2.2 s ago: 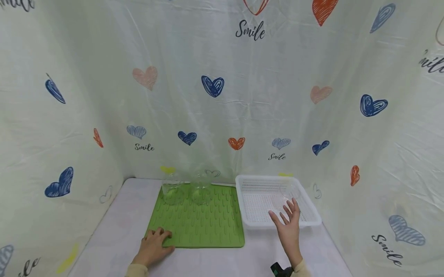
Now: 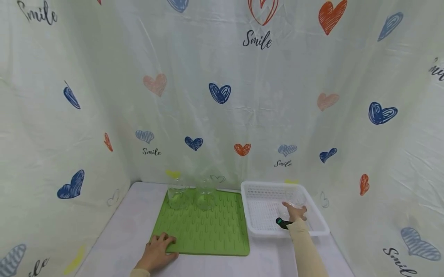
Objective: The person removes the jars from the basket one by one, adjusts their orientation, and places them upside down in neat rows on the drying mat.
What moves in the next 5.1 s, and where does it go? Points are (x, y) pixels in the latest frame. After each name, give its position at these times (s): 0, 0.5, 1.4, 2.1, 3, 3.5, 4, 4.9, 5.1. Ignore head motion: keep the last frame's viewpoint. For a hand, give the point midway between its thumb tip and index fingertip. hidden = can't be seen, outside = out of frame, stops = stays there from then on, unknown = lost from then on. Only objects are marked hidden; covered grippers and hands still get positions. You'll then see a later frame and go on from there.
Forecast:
clear plastic jar: (292, 205) (293, 201) (290, 199) (275, 192) (231, 204) (223, 213) (222, 211) (222, 212) (222, 214)
left hand: (173, 252) (173, 253) (173, 252) (174, 236) (204, 206) (213, 211) (209, 210) (205, 212) (206, 213)
right hand: (295, 207) (295, 203) (294, 200) (275, 194) (233, 205) (220, 216) (223, 210) (241, 200) (236, 205)

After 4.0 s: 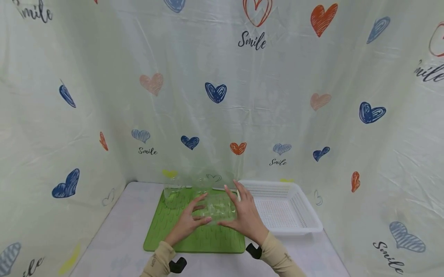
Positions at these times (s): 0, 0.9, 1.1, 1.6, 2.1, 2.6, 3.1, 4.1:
clear plastic jar: (219, 208) (218, 209) (219, 212) (215, 216) (225, 208) (239, 192) (233, 186) (225, 196)
left hand: (206, 208) (202, 210) (202, 211) (198, 215) (175, 218) (166, 249) stops
right hand: (219, 208) (237, 198) (232, 203) (225, 207) (239, 200) (252, 186) (238, 178) (220, 190)

